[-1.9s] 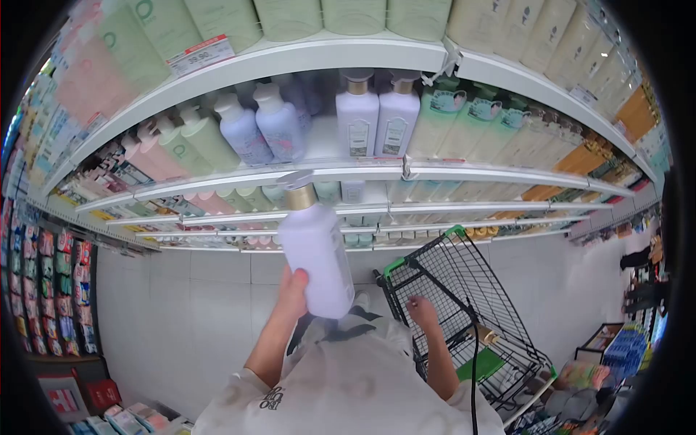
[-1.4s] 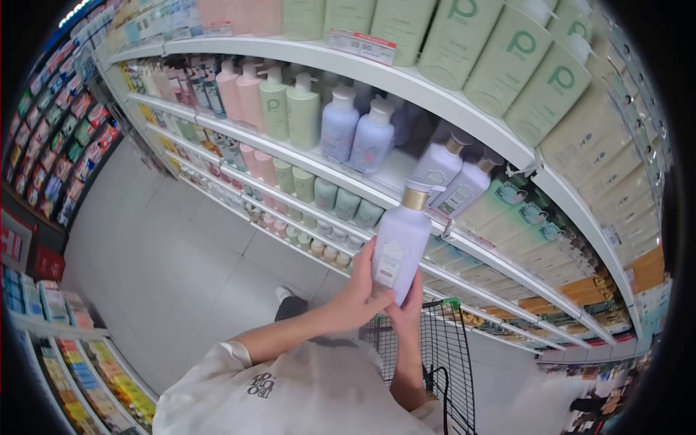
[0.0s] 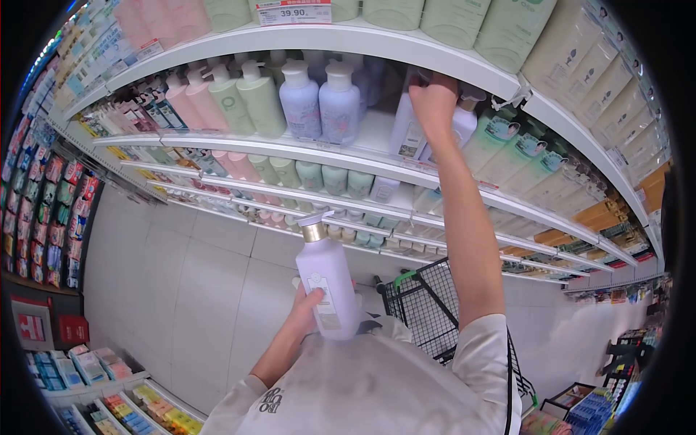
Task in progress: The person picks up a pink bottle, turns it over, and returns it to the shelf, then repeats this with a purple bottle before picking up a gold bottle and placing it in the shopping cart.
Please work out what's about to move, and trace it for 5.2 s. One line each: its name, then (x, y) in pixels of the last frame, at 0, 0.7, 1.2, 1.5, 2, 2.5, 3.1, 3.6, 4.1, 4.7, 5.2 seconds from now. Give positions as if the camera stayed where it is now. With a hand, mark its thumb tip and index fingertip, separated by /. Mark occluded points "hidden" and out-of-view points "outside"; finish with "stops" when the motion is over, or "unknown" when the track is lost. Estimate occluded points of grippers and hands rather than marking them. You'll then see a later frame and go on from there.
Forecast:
purple pump bottle with gold collar: (327, 283) (323, 269) (316, 260) (307, 256) (324, 259) (340, 263) (344, 253) (373, 226) (353, 252) (355, 261) (326, 301)
purple pump bottle with gold collar: (411, 124) (404, 114) (406, 104) stops
purple pump bottle with gold collar: (461, 125) (461, 125) (461, 125) (461, 125) (428, 136) (444, 128) stops
left hand: (319, 290)/(330, 270) (318, 280)/(327, 260) (309, 270)/(320, 252) (302, 265)/(311, 248) (318, 268)/(322, 250) (337, 275)/(340, 253) (343, 266)/(338, 239) (368, 221)/(365, 209) (348, 245)/(348, 238) (356, 259)/(350, 250) (324, 300)/(315, 290)
right hand: (414, 76)/(429, 65) (406, 64)/(421, 64) (406, 53)/(418, 49) (404, 56)/(412, 50) (418, 88)/(427, 75) (465, 96)/(470, 86) (478, 112)/(477, 86) (387, 277)/(399, 238) (354, 294)/(369, 254) (349, 299)/(364, 261) (316, 336)/(335, 302)

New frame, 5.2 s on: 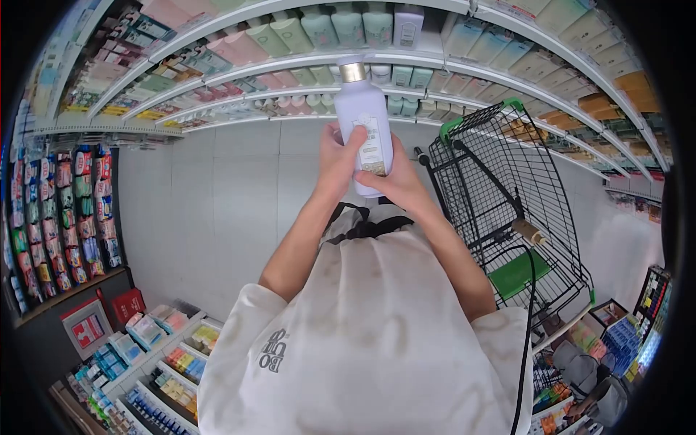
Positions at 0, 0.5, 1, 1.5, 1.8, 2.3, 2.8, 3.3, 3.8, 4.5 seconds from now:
purple pump bottle with gold collar: (364, 132) (329, 220) (328, 216) (395, 115) (417, 60) outside outside outside outside outside
left hand: (361, 128)/(348, 125) (321, 223)/(311, 214) (321, 233)/(304, 206) (403, 142)/(370, 99) (447, 83)/(394, 37) outside outside outside outside outside
right hand: (359, 177)/(376, 134) (320, 267)/(337, 223) (316, 270)/(336, 222) (372, 170)/(397, 126) (411, 103)/(435, 62) (467, 63)/(482, 43) (483, 106)/(486, 99) (482, 113)/(483, 108) (468, 106)/(468, 100) outside

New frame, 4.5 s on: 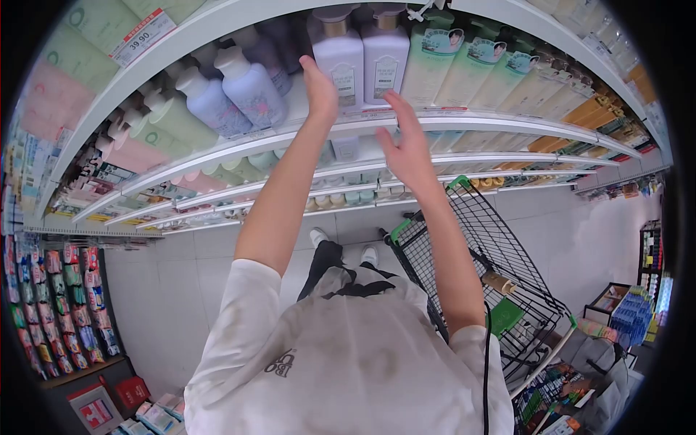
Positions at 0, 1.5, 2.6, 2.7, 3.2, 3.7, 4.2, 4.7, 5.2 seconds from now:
purple pump bottle with gold collar: (339, 67) (339, 93) stops
black and green shopping cart: (487, 274) (481, 275) (473, 275) (474, 276) (483, 276) (493, 278) (507, 277) (517, 274) (528, 264)
left hand: (300, 58)/(326, 56) (332, 169)/(327, 145) (300, 357)/(301, 355) (300, 356)/(301, 355) (308, 367)/(310, 365) (330, 368)/(330, 366) (359, 389)/(360, 387) (373, 371)/(371, 369) (409, 333)/(407, 333)
right hand: (384, 130)/(388, 100) (421, 285)/(422, 283) (437, 320)/(440, 318) (437, 322)/(440, 321) (451, 318)/(455, 321) (467, 318)/(473, 324) (488, 321)/(493, 326) (504, 319)/(507, 323) (522, 303)/(526, 305)

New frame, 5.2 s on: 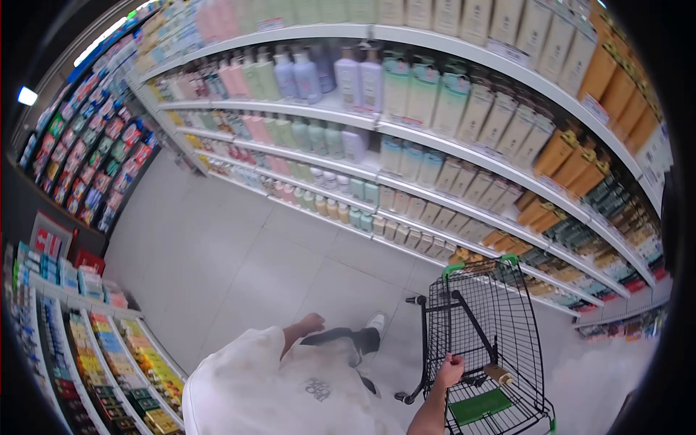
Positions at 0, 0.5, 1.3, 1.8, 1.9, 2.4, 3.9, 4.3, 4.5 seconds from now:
black and green shopping cart: (484, 348) (520, 348) (555, 354) (566, 353) (568, 351) (574, 343) (583, 351) stops
left hand: (324, 321)/(323, 323) (374, 298)/(371, 299) (423, 325)/(417, 325) (440, 338)/(435, 339) (442, 338)/(438, 339) (502, 300)/(498, 303) (604, 230)/(607, 222) (593, 220)/(597, 213) (596, 219)/(597, 213)
right hand: (449, 356)/(453, 362) (480, 357)/(480, 361) (520, 361)/(519, 365) (539, 365)/(538, 369) (542, 366)/(541, 369) (552, 367)/(550, 369) (560, 375)/(558, 375) stops

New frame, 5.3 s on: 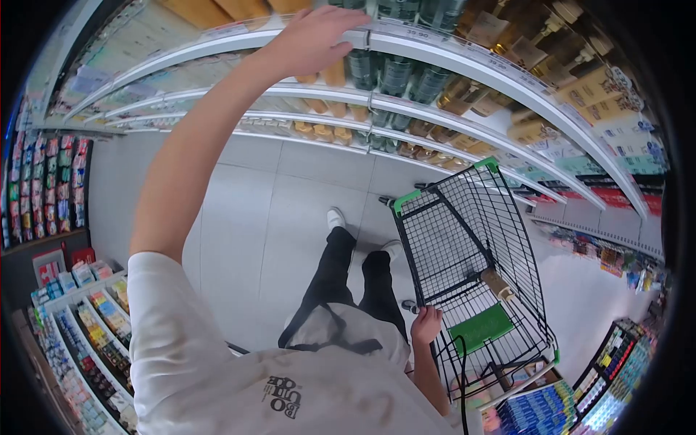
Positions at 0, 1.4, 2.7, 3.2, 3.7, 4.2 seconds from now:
black and green shopping cart: (473, 277) (488, 287) (500, 280) (502, 289) (502, 289) (499, 294)
gold pump bottle: (496, 284) (496, 284) (477, 287) (462, 281) (422, 290) (386, 257)
left hand: (347, 41)/(368, 18) (445, 273)/(446, 272) (453, 274)/(452, 273) (464, 255)/(463, 256) (432, 348)/(450, 327) (353, 281)/(420, 303)
right hand: (424, 310)/(426, 310) (437, 313)/(436, 312) (505, 293)/(506, 299) (518, 321)/(524, 316) (508, 305)/(502, 292) (424, 271)/(431, 265)

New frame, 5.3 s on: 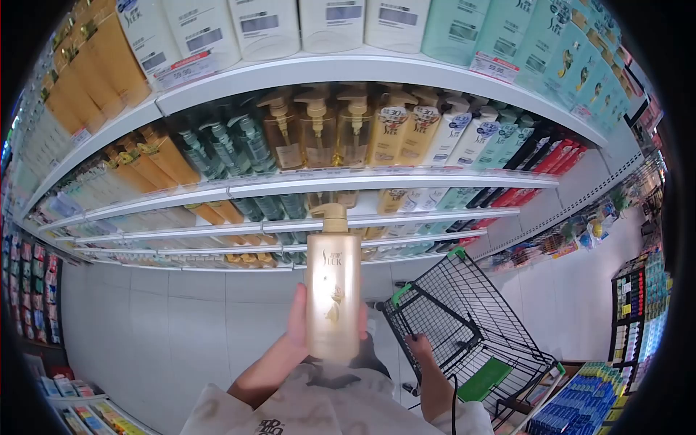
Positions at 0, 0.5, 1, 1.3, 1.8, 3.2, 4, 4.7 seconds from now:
black and green shopping cart: (465, 337) (477, 333) (481, 327) (478, 329) (477, 332) (481, 321) stops
gold pump bottle: (334, 289) (427, 264) (450, 272) (456, 288) (475, 298) (493, 301) (500, 311) (509, 302)
left hand: (296, 280)/(360, 282) (381, 263)/(432, 259) (410, 279)/(440, 268) (401, 293)/(439, 291) (401, 312)/(444, 310) (412, 320)/(446, 314) (409, 339)/(446, 328) (409, 343)/(445, 334)
right hand: (407, 338)/(410, 341) (427, 341)/(426, 345) (429, 340)/(428, 343) (426, 338)/(428, 340) (422, 333)/(424, 334) (426, 319)/(427, 322) (424, 314)/(427, 316) (425, 311)/(427, 313)

